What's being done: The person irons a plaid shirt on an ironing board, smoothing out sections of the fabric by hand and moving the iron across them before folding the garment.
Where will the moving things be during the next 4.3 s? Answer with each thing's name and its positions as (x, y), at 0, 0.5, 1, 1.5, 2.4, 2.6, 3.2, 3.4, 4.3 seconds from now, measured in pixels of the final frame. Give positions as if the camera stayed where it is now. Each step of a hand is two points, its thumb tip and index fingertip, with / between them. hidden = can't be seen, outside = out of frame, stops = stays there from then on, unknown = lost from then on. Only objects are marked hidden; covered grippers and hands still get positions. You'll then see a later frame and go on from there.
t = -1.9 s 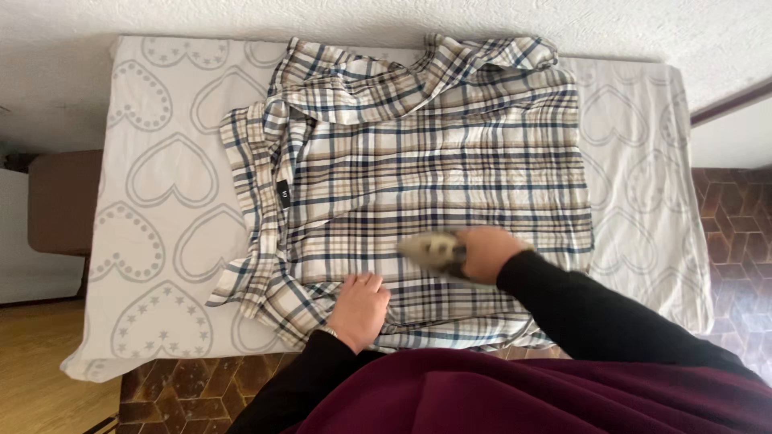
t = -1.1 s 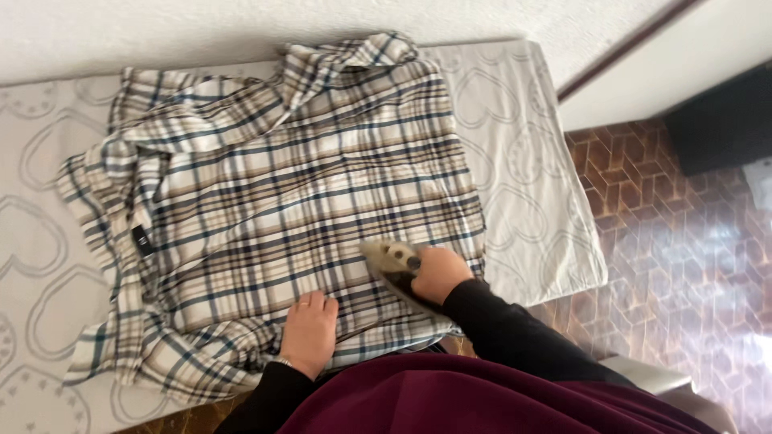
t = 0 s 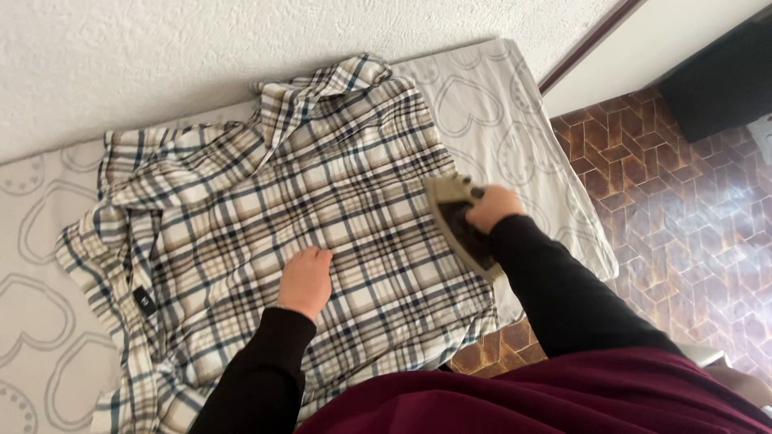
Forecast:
beige clothes iron: (462, 221) (462, 252) (484, 246) (474, 213) (451, 143) (447, 127) (434, 107) (433, 97) (418, 211)
left hand: (322, 266)/(328, 260) (425, 172)/(432, 165) (448, 166)/(456, 171) (442, 136)/(446, 146) (422, 87)/(418, 87) (399, 92)/(392, 88) (393, 66)/(393, 65) (385, 143)/(388, 140) (298, 157)/(287, 136)
right hand: (471, 210)/(482, 206) (456, 244)/(466, 248) (482, 241)/(500, 250) (470, 209)/(489, 218) (439, 125)/(457, 134) (437, 107)/(455, 118) (418, 87)/(437, 96) (421, 76)/(436, 87) (427, 227)/(425, 210)

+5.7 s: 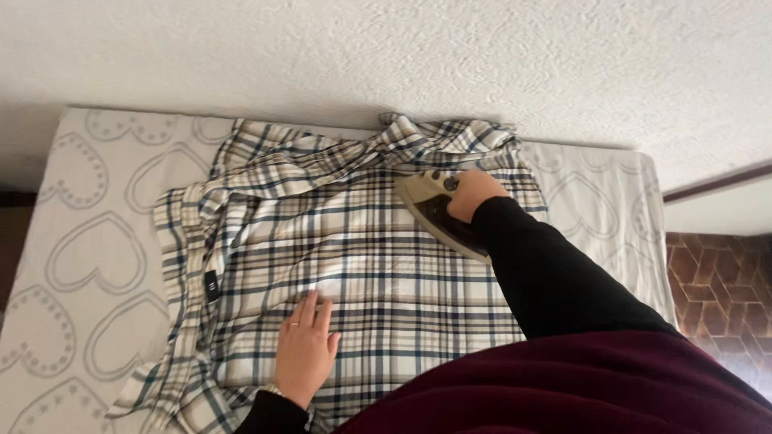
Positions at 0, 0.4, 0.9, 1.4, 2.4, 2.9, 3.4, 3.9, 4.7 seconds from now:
plaid shirt: (362, 265) (362, 265) (362, 265) (362, 265) (362, 265) (362, 265) (362, 265) (361, 263) (339, 261)
beige clothes iron: (443, 209) (402, 286) (368, 325) (387, 206) (275, 229) (244, 325) (238, 274) (234, 294) (195, 336)
left hand: (338, 333)/(331, 301) (332, 339)/(334, 305) (241, 283)/(251, 268) (261, 224)/(258, 201) (210, 289)/(202, 245) (177, 294)/(188, 252) (192, 314)/(122, 293) (163, 344)/(154, 326) (147, 350)/(136, 332)
right hand: (454, 201)/(457, 194) (407, 294)/(409, 281) (377, 337)/(381, 313) (397, 203)/(402, 194) (282, 222)/(296, 219) (251, 334)/(259, 327) (241, 269)/(257, 263) (241, 288)/(250, 279) (204, 333)/(221, 335)

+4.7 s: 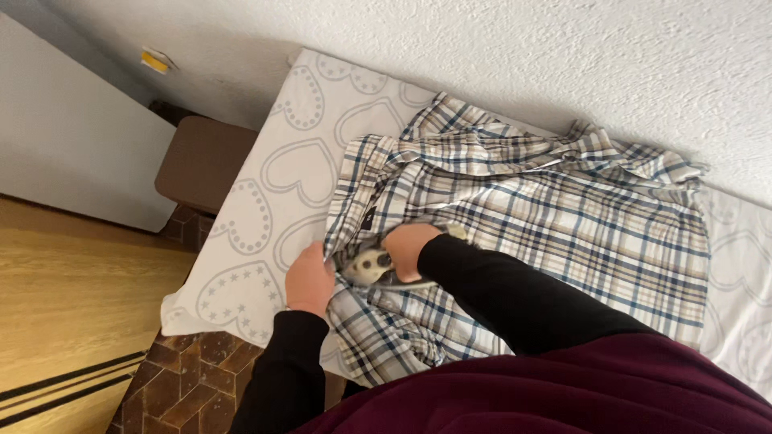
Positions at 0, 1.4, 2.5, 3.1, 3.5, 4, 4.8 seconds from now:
plaid shirt: (513, 241) (509, 253) (495, 259) stops
beige clothes iron: (388, 263) (377, 258) (483, 302) (479, 245) (466, 224) (519, 339) (599, 294)
left hand: (329, 263)/(320, 245) (323, 291)/(310, 276) (384, 320)/(390, 315) (388, 303)/(393, 305) (392, 304)/(393, 307) (390, 304)/(390, 305) (426, 321)/(437, 311)
right hand: (396, 263)/(409, 270) (386, 257)/(394, 262) (479, 313)/(494, 302) (492, 253)/(494, 241) (476, 223)/(484, 218) (523, 349)/(533, 344) (616, 301)/(615, 291)

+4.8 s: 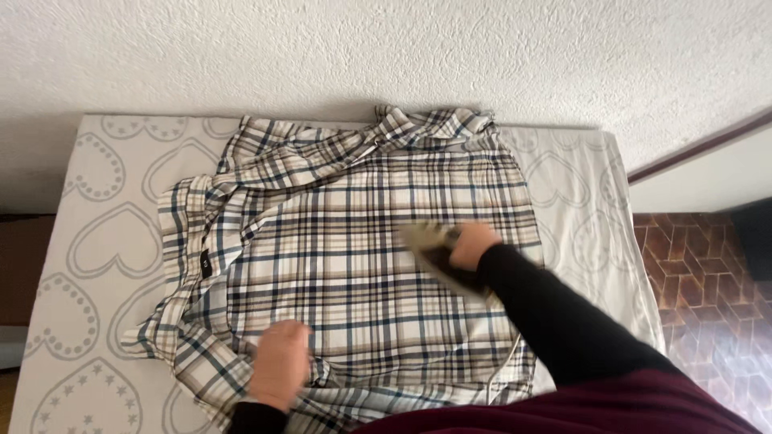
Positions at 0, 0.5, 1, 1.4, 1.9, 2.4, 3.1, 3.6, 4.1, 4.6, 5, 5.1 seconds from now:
plaid shirt: (350, 265) (350, 265) (350, 265) (350, 265) (350, 265) (350, 265) (350, 265) (350, 265) (360, 272) (360, 279) (370, 236) (368, 231)
beige clothes iron: (444, 256) (426, 211) (493, 194) (465, 273) (499, 315) (513, 236) (614, 207) (627, 282) (608, 190) stops
left hand: (302, 347)/(310, 333) (376, 311)/(360, 275) (375, 309)/(360, 273) (374, 307)/(359, 273) (369, 314)/(357, 277) (371, 311)/(358, 277) (371, 308)/(359, 275) (201, 394)/(187, 376) (226, 343)/(206, 365) (204, 391)/(195, 351) (210, 315)/(174, 322) (206, 322)/(177, 328)
right hand: (456, 256)/(457, 247) (434, 200)/(435, 196) (508, 180)/(518, 179) (483, 271)/(478, 265) (524, 323)/(528, 317) (538, 227)/(550, 230) (637, 213)/(649, 210) (622, 306)/(638, 300) (517, 361)/(532, 356) (547, 359)/(548, 362) (540, 354)/(537, 353) (536, 352)/(534, 352)

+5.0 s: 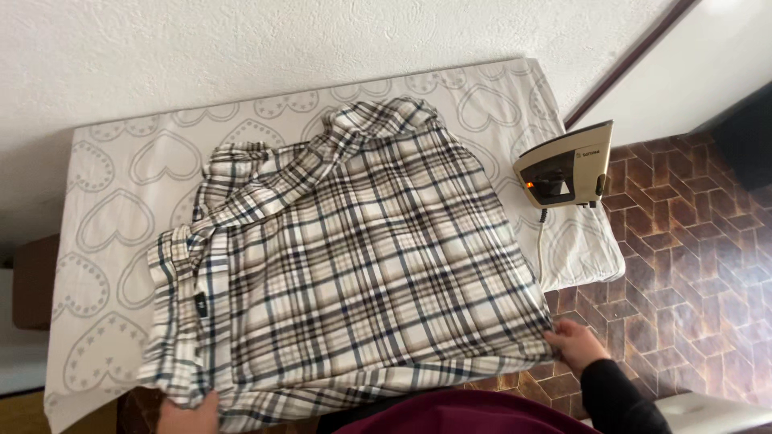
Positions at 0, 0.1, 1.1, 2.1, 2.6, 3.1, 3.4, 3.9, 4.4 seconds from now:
plaid shirt: (350, 265) (347, 265) (336, 253) (326, 239) (327, 232) (341, 224) (364, 317) stops
beige clothes iron: (564, 168) (564, 168) (564, 168) (564, 168) (564, 168) (564, 168) (564, 168) (549, 158) (461, 179)
left hand: (210, 389)/(174, 407) (207, 398)/(179, 412) (186, 287)/(170, 288) (227, 238)/(222, 206) (213, 211)/(203, 195) (324, 208)/(317, 183) (346, 188)/(342, 175) (388, 173)/(388, 165) (397, 152)/(395, 148)
right hand: (543, 335)/(540, 335) (539, 335)/(538, 336) (499, 216)/(506, 218) (392, 140)/(395, 128) (390, 116)/(391, 112) (407, 171)/(401, 162) (444, 174)/(439, 165) (528, 170)/(546, 161) (456, 159)/(480, 163)

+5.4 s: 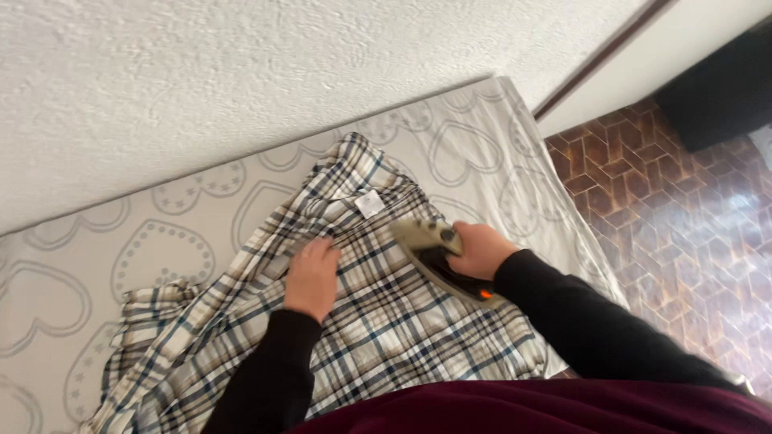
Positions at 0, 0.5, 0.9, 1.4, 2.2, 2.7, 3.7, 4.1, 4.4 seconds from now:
beige clothes iron: (443, 259) (398, 241) (363, 253) (315, 266) (425, 331) (387, 303) (273, 323) (259, 380) (225, 386)
left hand: (334, 260)/(337, 254) (305, 290)/(294, 265) (283, 267)/(279, 244) (265, 330)/(252, 297) (228, 411)/(210, 395) (218, 418)/(214, 400) (208, 429)/(214, 391) outside/(206, 413) outside
right hand: (443, 256)/(455, 235) (421, 242)/(409, 216) (385, 254)/(376, 232) (337, 265)/(333, 248) (444, 340)/(442, 319) (412, 296)/(404, 275) (300, 309)/(301, 290) (289, 371)/(288, 342) (255, 370)/(258, 345)

